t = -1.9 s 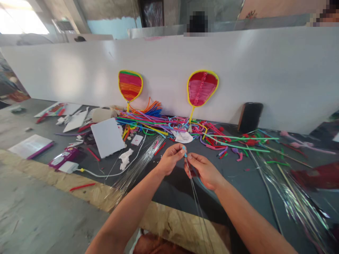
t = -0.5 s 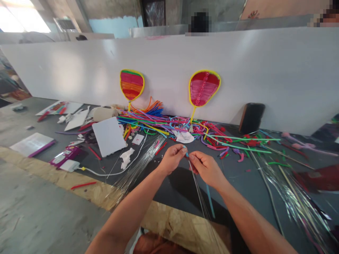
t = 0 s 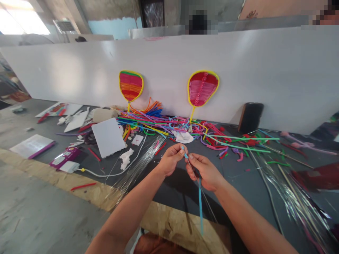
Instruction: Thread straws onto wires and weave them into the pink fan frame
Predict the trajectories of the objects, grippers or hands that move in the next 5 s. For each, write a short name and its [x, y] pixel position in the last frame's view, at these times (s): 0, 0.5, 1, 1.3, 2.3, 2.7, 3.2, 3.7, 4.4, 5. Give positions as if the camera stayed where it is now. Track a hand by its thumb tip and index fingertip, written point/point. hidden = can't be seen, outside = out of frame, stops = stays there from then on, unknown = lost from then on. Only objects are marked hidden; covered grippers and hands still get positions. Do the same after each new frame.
light blue pipe cleaner: [200, 192] [200, 186] [209, 187] [208, 186] [198, 182] [201, 185] [198, 156] [213, 172] [198, 170] [200, 172]
bunch of thin metal wires: [206, 198] [205, 196] [205, 194] [204, 194] [203, 197] [203, 198] [197, 192] [203, 202] [204, 204] [210, 204]
left hand: [187, 150]/[186, 154] [188, 148]/[186, 155] [189, 149]/[184, 157] [190, 149]/[185, 156] [189, 148]/[189, 153] [188, 148]/[185, 154] [184, 145]/[181, 149] [195, 155]/[191, 162] [199, 164]/[195, 170] [202, 168]/[199, 173]
right hand: [188, 155]/[186, 162] [191, 155]/[191, 161] [190, 155]/[189, 161] [190, 154]/[190, 163] [193, 153]/[193, 160] [190, 154]/[191, 164] [211, 162]/[213, 171] [244, 170]/[236, 167] [201, 170]/[200, 173] [202, 172]/[199, 177]

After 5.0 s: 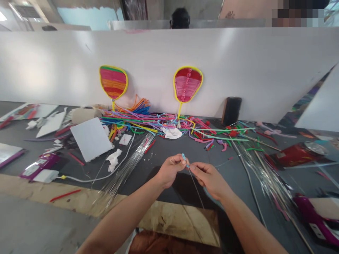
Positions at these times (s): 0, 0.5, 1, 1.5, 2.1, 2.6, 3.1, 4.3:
light blue pipe cleaner: [188, 166] [200, 188] [201, 193] [202, 193] [200, 193] [201, 193] [206, 200] [213, 199]
bunch of thin metal wires: [199, 194] [207, 198] [200, 196] [200, 196] [199, 196] [204, 200] [200, 198] [201, 199]

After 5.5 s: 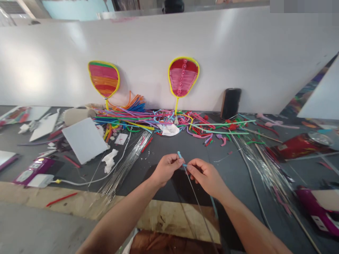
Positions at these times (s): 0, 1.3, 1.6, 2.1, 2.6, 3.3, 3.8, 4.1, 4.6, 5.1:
light blue pipe cleaner: [212, 199] [209, 198] [215, 196] [205, 179] [214, 198] [217, 199] [215, 199] [215, 198] [186, 167] [214, 199]
bunch of thin metal wires: [197, 199] [204, 200] [196, 197] [195, 197] [195, 198] [197, 198] [197, 199] [196, 199] stops
right hand: [188, 166]/[187, 171] [188, 164]/[187, 169] [191, 161]/[189, 164] [201, 160]/[201, 156] [187, 165]/[187, 171] stops

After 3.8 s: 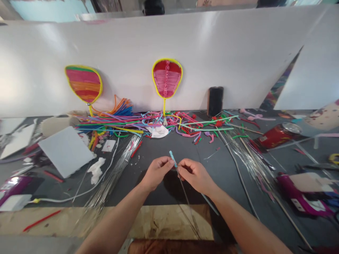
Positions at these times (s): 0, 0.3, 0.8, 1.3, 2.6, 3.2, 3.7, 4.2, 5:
light blue pipe cleaner: [205, 198] [204, 197] [176, 169] [204, 198] [201, 200] [197, 197] [200, 201] [203, 200] [191, 195]
bunch of thin metal wires: [188, 200] [186, 201] [184, 201] [184, 201] [194, 198] [197, 201] [193, 200] [190, 200] [193, 204]

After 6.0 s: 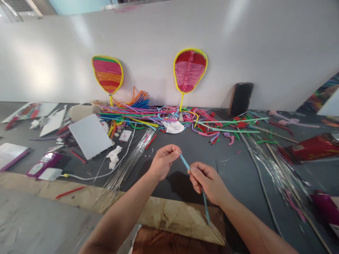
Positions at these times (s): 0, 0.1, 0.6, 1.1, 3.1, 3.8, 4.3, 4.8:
light blue pipe cleaner: [204, 193] [204, 193] [209, 199] [219, 201] hidden hidden [192, 152] [199, 160]
bunch of thin metal wires: [208, 210] [209, 210] [209, 207] [200, 199] hidden hidden [193, 180] [200, 197]
pink fan with wavy yellow rim: hidden hidden hidden [307, 109] [307, 109] [309, 99] [312, 85] [237, 117]
left hand: [181, 151]/[181, 154] [181, 151]/[180, 155] [195, 162]/[189, 165] [191, 157]/[184, 164] unknown
right hand: [190, 167]/[189, 175] [189, 167]/[189, 175] [193, 164]/[193, 172] [193, 166]/[190, 166] unknown

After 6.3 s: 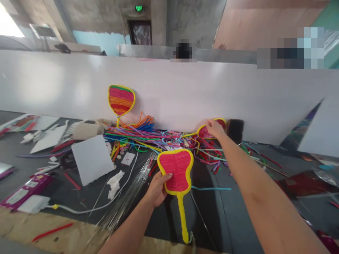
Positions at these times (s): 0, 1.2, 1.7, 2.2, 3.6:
light blue pipe cleaner: [204, 189] [203, 189] [201, 188] [201, 188] [209, 197]
bunch of thin metal wires: [199, 213] [197, 213] [197, 211] hidden [204, 221]
red and pink beaded fan with yellow rim: [211, 129] [190, 105] [189, 107] [188, 107] [194, 114]
right hand: [207, 124]/[206, 122] [179, 114]/[176, 114] [191, 126]/[189, 124] [191, 115]/[190, 117] [221, 232]/[220, 230]

